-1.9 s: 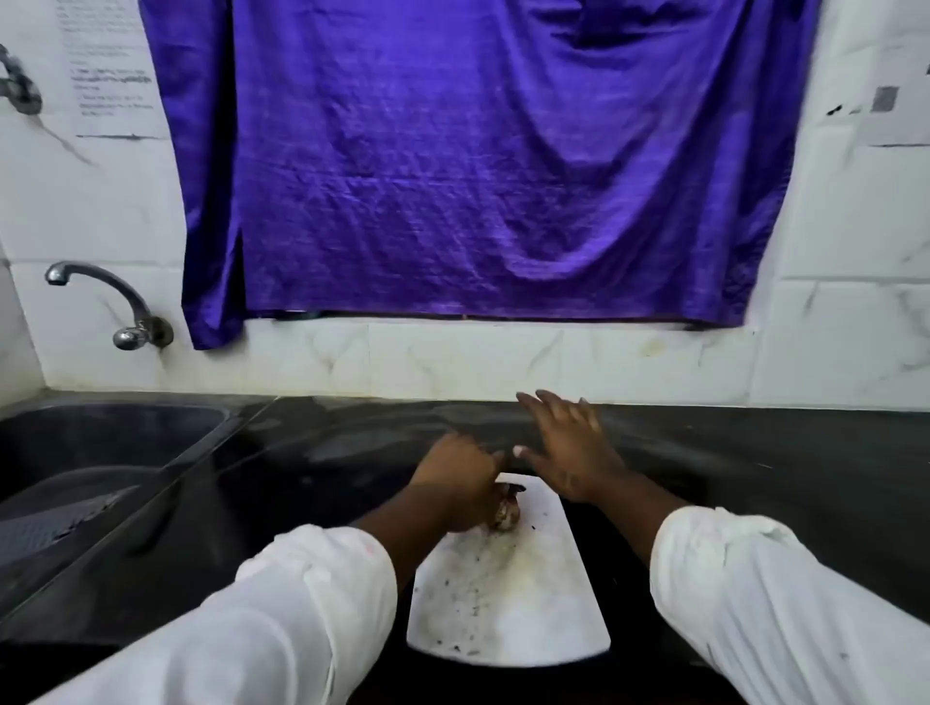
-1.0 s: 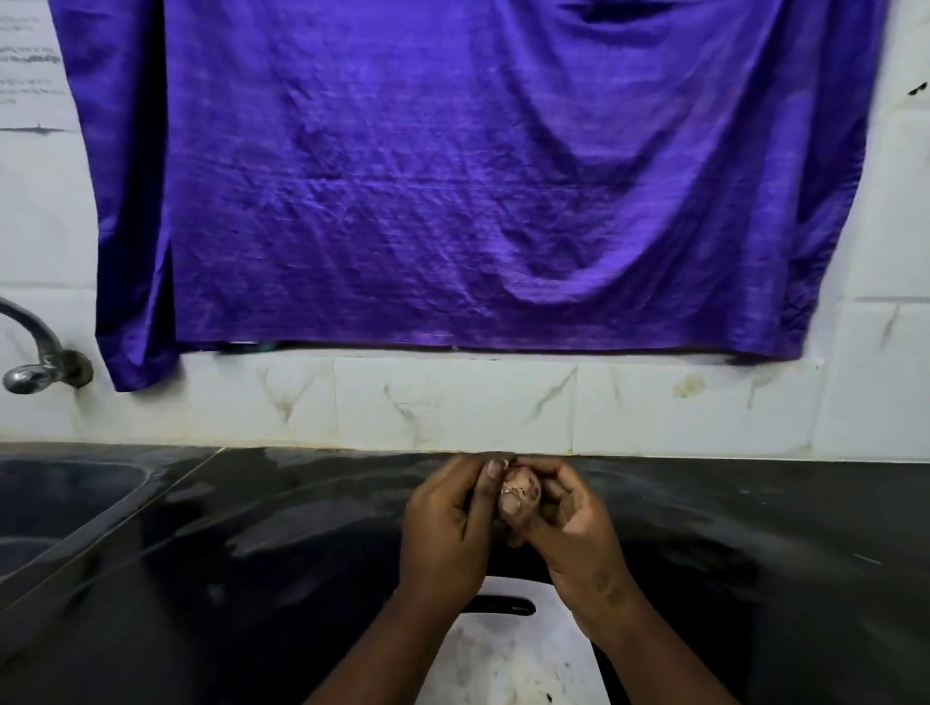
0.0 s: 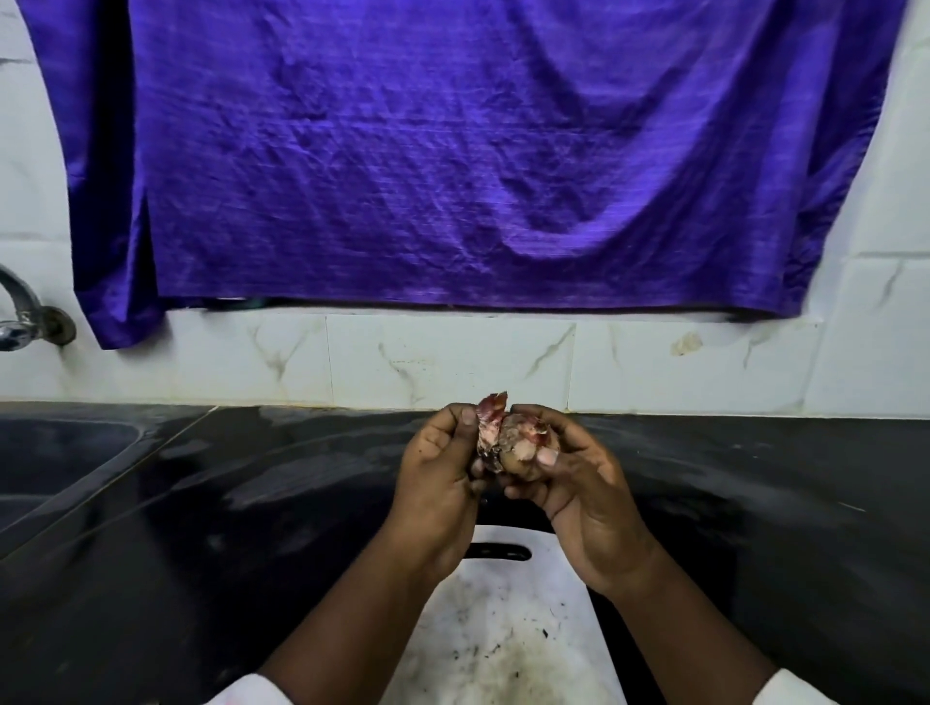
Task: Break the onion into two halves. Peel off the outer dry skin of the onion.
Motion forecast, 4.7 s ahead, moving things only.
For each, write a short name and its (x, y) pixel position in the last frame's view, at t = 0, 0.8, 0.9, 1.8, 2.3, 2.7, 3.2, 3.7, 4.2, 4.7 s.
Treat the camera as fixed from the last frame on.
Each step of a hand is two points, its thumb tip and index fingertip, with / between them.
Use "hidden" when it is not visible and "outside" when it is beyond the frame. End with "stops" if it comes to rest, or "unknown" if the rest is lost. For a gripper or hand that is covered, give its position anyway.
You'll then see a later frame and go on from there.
small red onion: (525, 445) (533, 446) (536, 443) (543, 454) (541, 485) (519, 496) (522, 487) (513, 495) (508, 499) (512, 483)
dry reddish onion skin: (491, 429) (482, 446) (483, 446) (474, 461) (488, 571) (487, 627) (474, 574) stops
left hand: (476, 408)/(495, 423) (468, 424)/(485, 433) (473, 425)/(495, 433) (515, 483)/(497, 470) (492, 597)/(498, 576) (502, 589)/(515, 569) (517, 579)/(499, 571) (506, 536)/(505, 521) (500, 478)/(506, 469) (491, 470)/(494, 464)
right hand: (536, 453)/(511, 415) (548, 459)/(532, 432) (544, 461)/(542, 439) (549, 463)/(529, 437) (555, 500)/(514, 467) (519, 509)/(505, 472) (522, 494)/(510, 466) (508, 503)/(504, 476) (502, 513)/(504, 473) (509, 498)/(503, 457)

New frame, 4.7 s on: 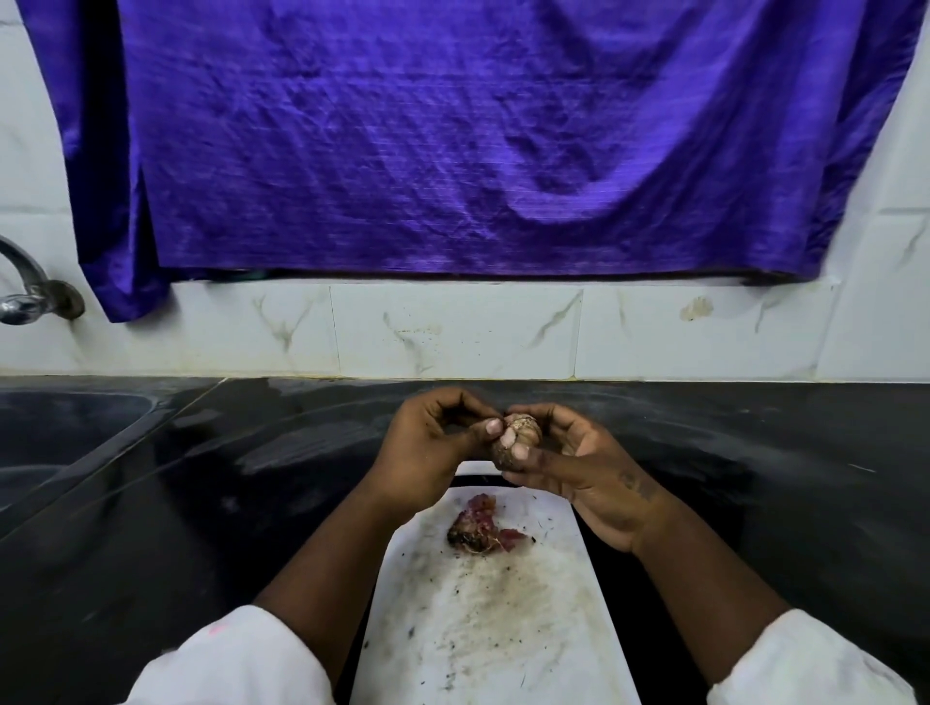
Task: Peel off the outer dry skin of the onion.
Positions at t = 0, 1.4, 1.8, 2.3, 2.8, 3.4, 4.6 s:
small red onion: (517, 442) (520, 432) (519, 443) (527, 441) (527, 432) (549, 426) (527, 428)
left hand: (496, 430)/(499, 424) (476, 443)/(480, 444) (496, 490)/(493, 484) (506, 450)/(504, 429) (503, 460)/(501, 444) (495, 507)/(492, 496) (494, 428)/(490, 418)
right hand: (514, 456)/(508, 418) (523, 461)/(510, 401) (520, 458)/(507, 416) (519, 449)/(518, 426) (542, 413)/(520, 409) (564, 401)/(522, 405) (524, 438)/(516, 397)

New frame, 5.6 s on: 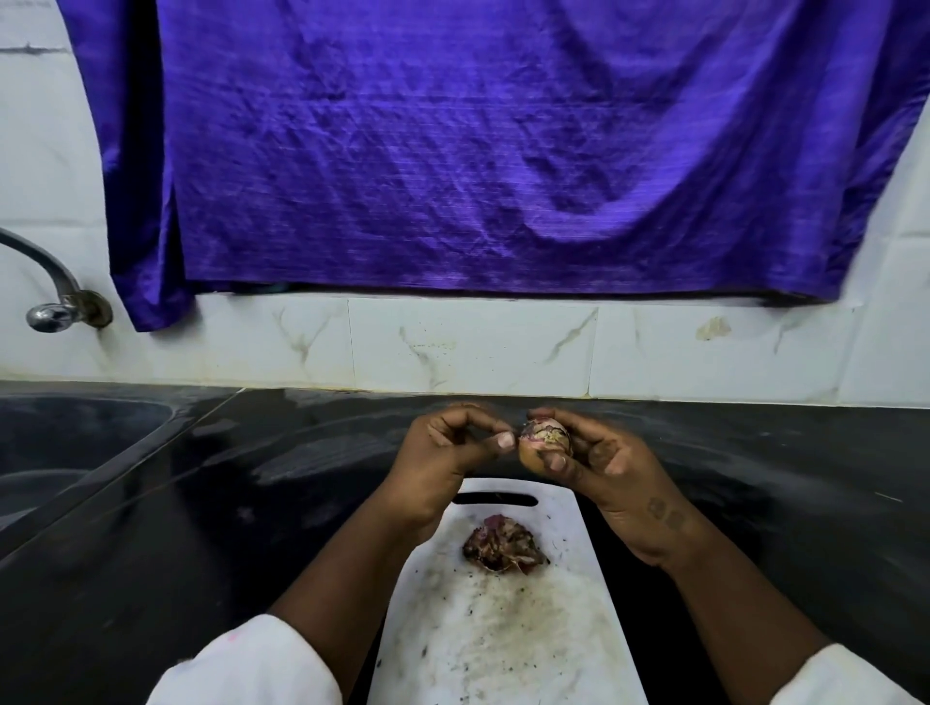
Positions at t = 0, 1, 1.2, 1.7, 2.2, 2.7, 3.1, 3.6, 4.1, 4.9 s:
small red onion: (543, 443) (541, 445) (558, 435) (561, 425) (555, 429) (553, 437) (539, 450) (536, 460) stops
left hand: (511, 445)/(510, 439) (503, 444)/(513, 436) (532, 453)/(536, 449) (527, 460)/(526, 459) (505, 486)/(505, 484) (508, 504)/(506, 512) (500, 456)/(496, 459) (518, 447)/(513, 429) (519, 446)/(515, 439) (517, 446)/(519, 447)
right hand: (540, 461)/(533, 416) (532, 461)/(533, 418) (553, 447)/(552, 407) (563, 443)/(562, 399) (564, 440)/(557, 407) (561, 449)/(551, 412) (556, 444)/(536, 426) (547, 445)/(522, 436) (534, 456)/(526, 451) (541, 450)/(538, 447)

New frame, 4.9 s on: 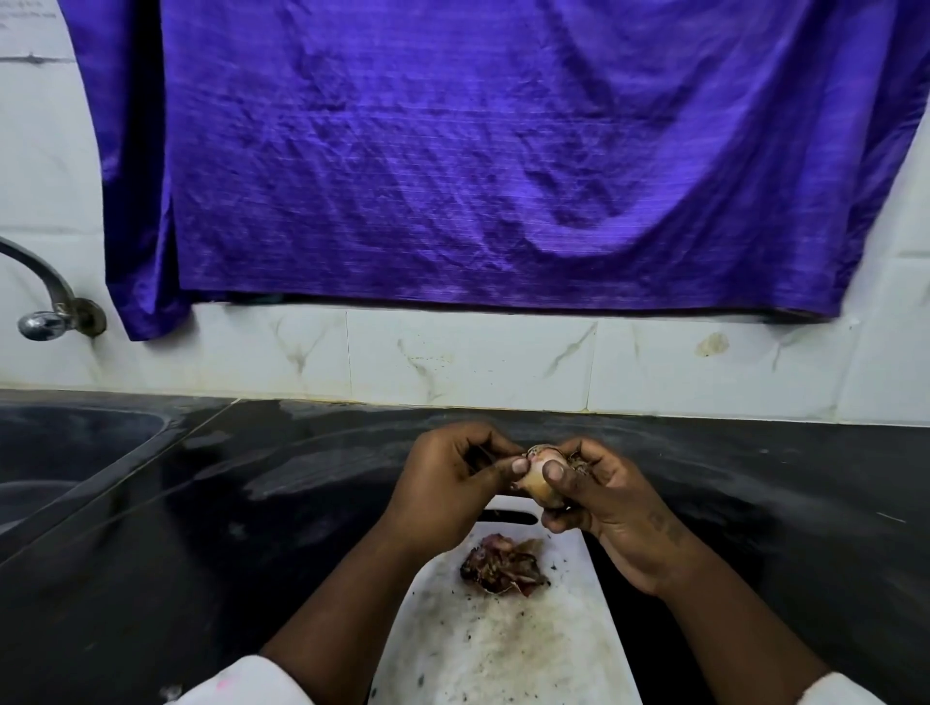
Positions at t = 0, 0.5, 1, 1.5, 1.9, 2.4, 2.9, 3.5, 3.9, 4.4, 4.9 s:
small red onion: (545, 477) (546, 474) (551, 479) (559, 485) (554, 476) (544, 492) (555, 472) (551, 473) (546, 478) (551, 482) (565, 465)
left hand: (518, 463)/(520, 464) (522, 461)/(514, 461) (524, 468)/(515, 464) (507, 470)/(493, 480) (522, 475)/(487, 505) (521, 460)/(529, 459) (508, 477)/(513, 490) (543, 489)/(545, 448) (538, 486)/(534, 467) (540, 480)/(538, 474) (519, 494)/(528, 490)
right hand: (543, 469)/(540, 465) (541, 469)/(537, 465) (544, 471)/(541, 475) (560, 474)/(535, 475) (563, 467)/(543, 459) (550, 485)/(541, 476) (565, 465)/(534, 444) (562, 445)/(530, 445) (554, 453)/(527, 450) (547, 451)/(526, 465) (574, 440)/(538, 455)

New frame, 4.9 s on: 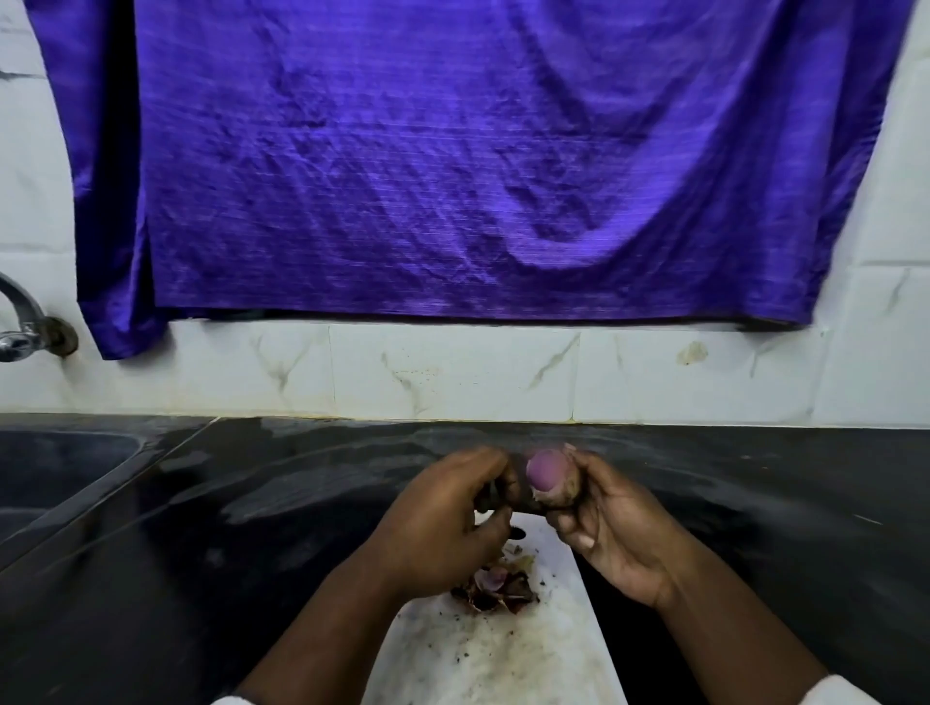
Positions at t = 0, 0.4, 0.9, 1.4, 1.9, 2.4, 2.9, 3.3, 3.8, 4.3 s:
small red onion: (552, 478) (538, 491) (533, 490) (534, 486) (529, 482) (530, 476) (528, 480) (540, 478) (541, 489) (549, 482)
left hand: (507, 510)/(515, 506) (528, 484)/(508, 486) (519, 474)/(509, 481) (518, 470)/(510, 477) (498, 460)/(486, 487) (477, 463)/(461, 498) (531, 493)/(495, 502) (526, 490)/(537, 451) (525, 496)/(524, 482) (525, 490)/(527, 482)
right hand: (560, 453)/(525, 468) (549, 463)/(519, 475) (521, 481)/(526, 470) (524, 486)/(525, 460) (527, 485)/(521, 436) (539, 478)/(524, 439) (533, 475)/(527, 465) (547, 454)/(532, 459) (540, 467)/(542, 480) (553, 450)/(528, 466)

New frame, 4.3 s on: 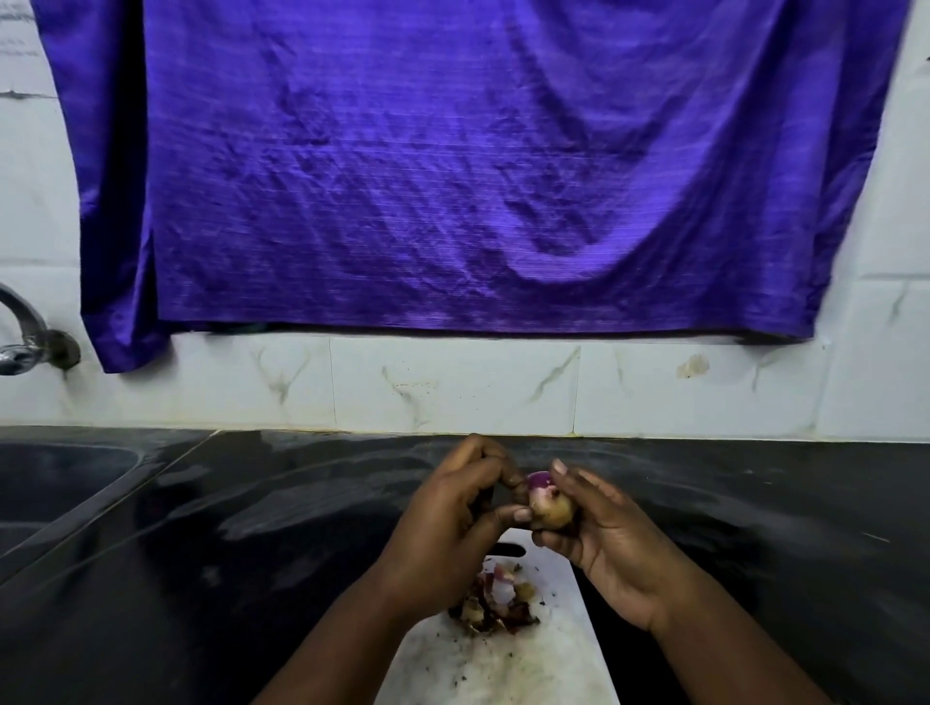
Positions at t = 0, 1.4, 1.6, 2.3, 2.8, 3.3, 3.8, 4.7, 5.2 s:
small red onion: (548, 500) (532, 507) (534, 500) (527, 509) (542, 488) (532, 505) (537, 513) (569, 491) (570, 494)
left hand: (523, 508)/(525, 500) (517, 484)/(520, 494) (500, 479)/(509, 486) (501, 479)/(497, 506) (500, 527)/(506, 525) (536, 520)/(534, 473) (532, 516)/(525, 490) (513, 527)/(513, 518) (514, 527)/(511, 527)
right hand: (551, 467)/(527, 482) (544, 505)/(544, 490) (556, 497)/(550, 483) (525, 503)/(517, 488) (559, 464)/(529, 457) (546, 467)/(517, 483) (535, 476)/(519, 498) (567, 459)/(541, 485) (575, 464)/(545, 493)

